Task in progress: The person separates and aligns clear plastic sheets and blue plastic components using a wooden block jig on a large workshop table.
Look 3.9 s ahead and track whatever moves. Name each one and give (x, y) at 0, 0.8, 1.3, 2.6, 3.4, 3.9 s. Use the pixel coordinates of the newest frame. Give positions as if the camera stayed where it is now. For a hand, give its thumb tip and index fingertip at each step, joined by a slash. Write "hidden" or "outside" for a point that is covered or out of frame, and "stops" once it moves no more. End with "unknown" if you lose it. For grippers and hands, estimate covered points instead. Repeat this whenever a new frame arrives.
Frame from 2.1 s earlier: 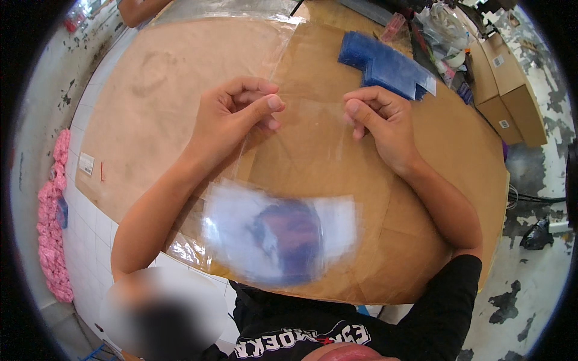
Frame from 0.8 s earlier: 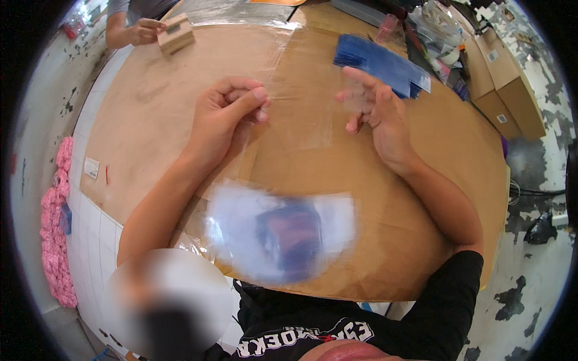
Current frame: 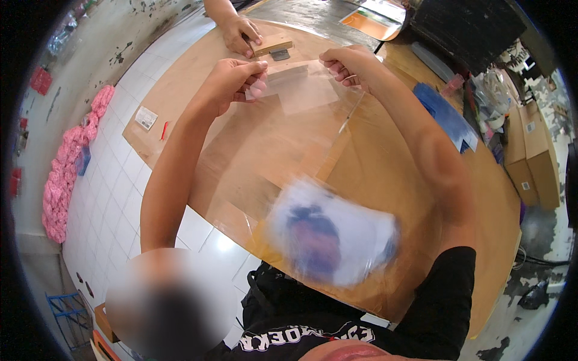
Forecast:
clear T-shaped plastic sheet: (298, 83) (284, 75) (286, 72) (283, 73) (284, 68) (284, 68)
left hand: (267, 63)/(263, 78) (251, 53)/(252, 67) (253, 64)/(248, 63) (244, 59)/(242, 60) (351, 123)/(357, 118) (368, 133)/(368, 125)
right hand: (322, 55)/(331, 65) (305, 42)/(310, 51) (308, 46)/(312, 41) (311, 42)/(313, 41) (363, 231)/(372, 191) (366, 226)/(375, 203)

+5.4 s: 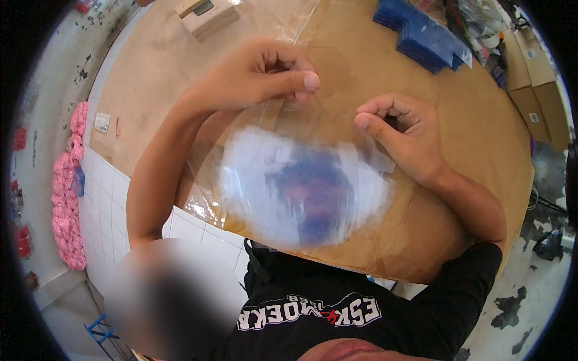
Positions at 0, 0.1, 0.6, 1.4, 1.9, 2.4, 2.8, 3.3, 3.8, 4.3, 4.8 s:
clear T-shaped plastic sheet: (332, 122) (332, 115) (338, 103) (344, 82) (356, 72) (352, 88) (348, 63) (366, 64) (374, 82) (342, 68) (343, 68)
left hand: (314, 86)/(308, 93) (310, 70)/(307, 78) (297, 45)/(296, 48) (293, 47)/(301, 36) (281, 27)/(300, 15) (305, 49)/(317, 44) (288, 32)/(295, 33) (303, 44)/(307, 41) (328, 77)/(329, 70) (296, 49)/(295, 49) (298, 54)/(298, 53)
right hand: (361, 119)/(360, 119) (363, 117)/(362, 116) (379, 100)/(375, 100) (404, 85)/(400, 82) (419, 73)/(416, 71) (399, 79)/(396, 79) (433, 69)/(397, 63) (412, 98)/(379, 73) (390, 80)/(376, 78) (441, 49)/(441, 38) (438, 59)/(439, 47)

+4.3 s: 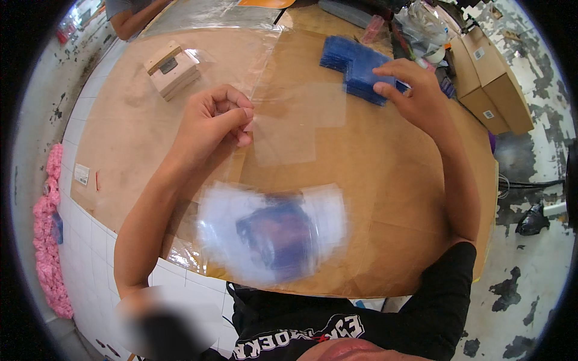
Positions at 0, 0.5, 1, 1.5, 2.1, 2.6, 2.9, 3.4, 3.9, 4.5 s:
clear T-shaped plastic sheet: (291, 122) (292, 122) (293, 122) (294, 122) (294, 123) (292, 125) (293, 125) (286, 138) (278, 147) (293, 137)
left hand: (249, 110)/(249, 110) (252, 113)/(252, 112) (253, 113)/(253, 113) (253, 113)/(254, 113) (254, 114)/(255, 114) (253, 115)/(254, 115) (254, 115)/(253, 115) (254, 124)/(257, 111) (247, 113)/(245, 112) (248, 103)/(251, 100)
right hand: (382, 83)/(381, 72) (381, 92)/(381, 80) (404, 77)/(404, 65) (415, 86)/(413, 68) (404, 86)/(405, 56) (398, 84)/(396, 59) (391, 84)/(393, 57) (389, 95)/(393, 53) (416, 102)/(412, 54) (353, 114)/(341, 98)

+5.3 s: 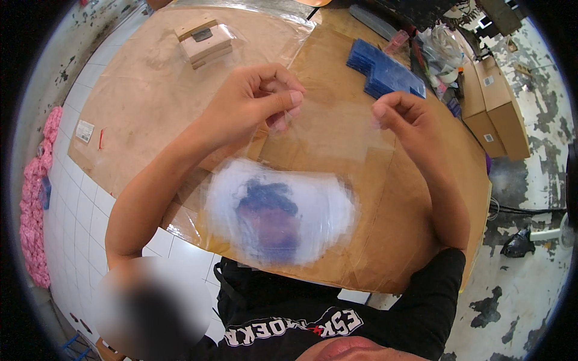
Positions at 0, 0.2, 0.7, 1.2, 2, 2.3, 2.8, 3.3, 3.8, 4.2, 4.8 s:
clear T-shaped plastic sheet: (336, 131) (328, 112) (317, 112) (317, 114) (320, 117) (317, 114) (317, 112) (330, 111) (335, 117) (330, 113) (328, 121)
left hand: (299, 96)/(299, 95) (285, 77)/(286, 78) (286, 82)/(283, 84) (282, 81)/(283, 83) (286, 79)/(285, 79) (286, 83)/(286, 84) (285, 84)/(285, 83) (304, 99)/(307, 96) (293, 92)/(293, 102) (286, 75)/(288, 95) (306, 115)/(306, 117)
right hand: (381, 106)/(377, 107) (425, 80)/(419, 77) (358, 178)/(349, 164) (223, 300)/(212, 291) (285, 226)/(263, 218) (284, 232)/(266, 224) (284, 225)/(297, 213) (358, 104)/(359, 106) (382, 95)/(380, 99) (375, 95)/(374, 100) (357, 96)/(351, 103)

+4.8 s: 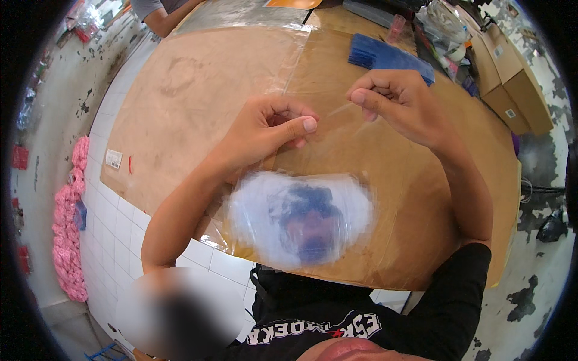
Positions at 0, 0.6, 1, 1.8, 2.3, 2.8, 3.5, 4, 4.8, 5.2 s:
clear T-shaped plastic sheet: (334, 122) (329, 98) (328, 90) (321, 76) (322, 77) (321, 76) (319, 77) (318, 76) (318, 79) (314, 81)
left hand: (311, 120)/(313, 121) (285, 88)/(292, 93) (281, 84)/(285, 90) (271, 77)/(276, 82) (274, 80)/(280, 83) (277, 80)/(281, 85) (276, 79)/(281, 85) (277, 80)/(280, 87) (275, 78)/(281, 82) (258, 67)/(266, 69)
right hand: (357, 93)/(355, 100) (405, 36)/(375, 70) (387, 51)/(373, 75) (385, 54)/(378, 66) (371, 66)/(363, 70) (379, 57)/(370, 69) (383, 51)/(367, 69) (381, 52)/(365, 69) (368, 68)/(360, 70) (365, 69)/(359, 71)

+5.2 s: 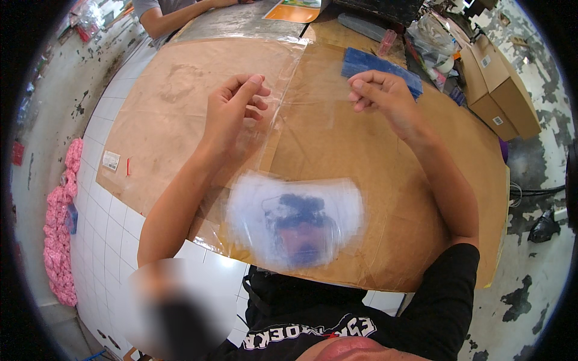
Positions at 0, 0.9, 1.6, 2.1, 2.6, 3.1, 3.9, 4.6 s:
clear T-shaped plastic sheet: (309, 92) (307, 103) (304, 108) (312, 111) (320, 111) (311, 107) (207, 67) (213, 84)
left hand: (257, 78)/(264, 80) (260, 82)/(262, 80) (257, 79)/(252, 72) (267, 86)/(270, 87) (280, 101)/(278, 88) (267, 81)/(268, 76) (166, 55)/(174, 58) (184, 77)/(185, 88)
right hand: (357, 82)/(350, 84) (361, 85)/(356, 84) (359, 89)/(353, 89) (358, 92)/(351, 93) (364, 89)/(357, 90) (360, 91)/(353, 93) (207, 35)/(213, 42) (222, 55)/(232, 61)

